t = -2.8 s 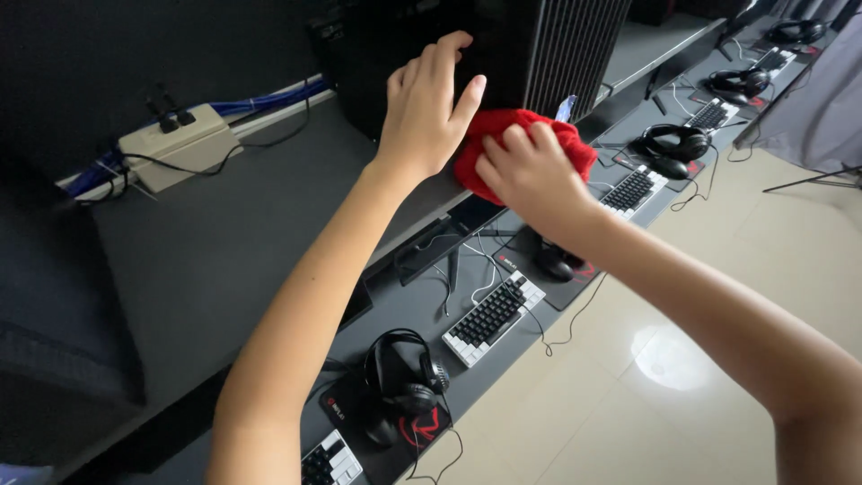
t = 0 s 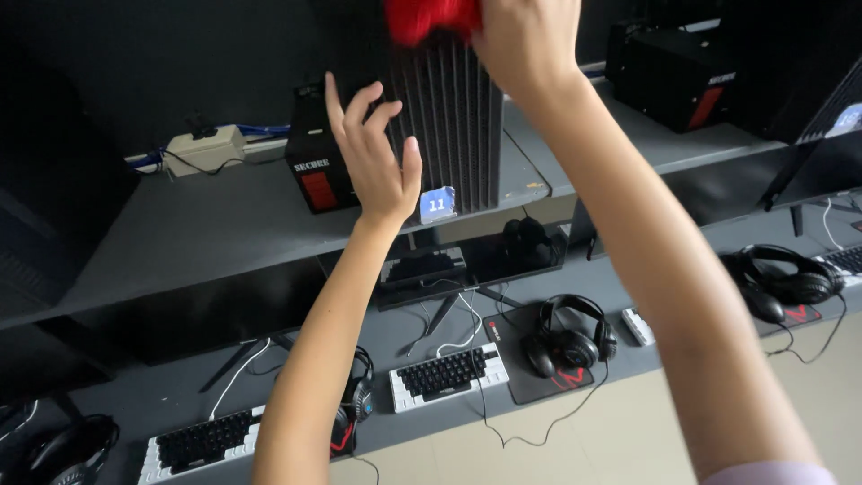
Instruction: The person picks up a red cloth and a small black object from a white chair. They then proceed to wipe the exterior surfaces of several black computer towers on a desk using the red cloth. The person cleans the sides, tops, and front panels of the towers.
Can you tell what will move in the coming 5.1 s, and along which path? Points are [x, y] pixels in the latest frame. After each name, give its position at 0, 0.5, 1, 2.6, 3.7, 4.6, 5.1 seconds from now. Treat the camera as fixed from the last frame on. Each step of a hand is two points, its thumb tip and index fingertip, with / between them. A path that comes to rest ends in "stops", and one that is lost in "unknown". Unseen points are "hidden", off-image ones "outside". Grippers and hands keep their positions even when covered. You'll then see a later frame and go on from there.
red cloth: [432, 18] [395, 108] [381, 127] [406, 189] hidden [492, 129] [494, 206]
left hand: [415, 133]/[392, 101] [297, 154]/[281, 112] [355, 211]/[347, 178] [480, 261]/[465, 219] [467, 248]/[447, 197] [460, 245]/[451, 198] [467, 249]/[450, 198]
right hand: [475, 18]/[484, 0] [395, 133]/[355, 114] [404, 128]/[378, 95] [407, 212]/[406, 203] unknown

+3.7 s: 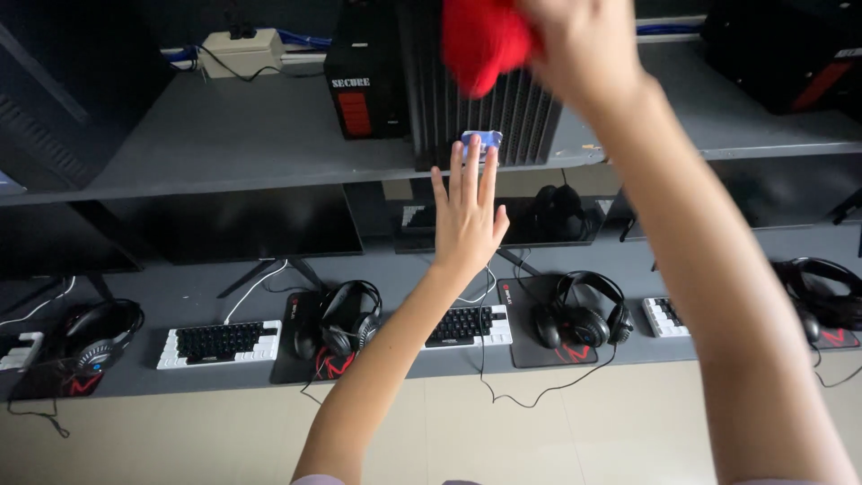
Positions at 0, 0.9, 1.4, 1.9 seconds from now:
red cloth: hidden [555, 69] [540, 164] [551, 40]

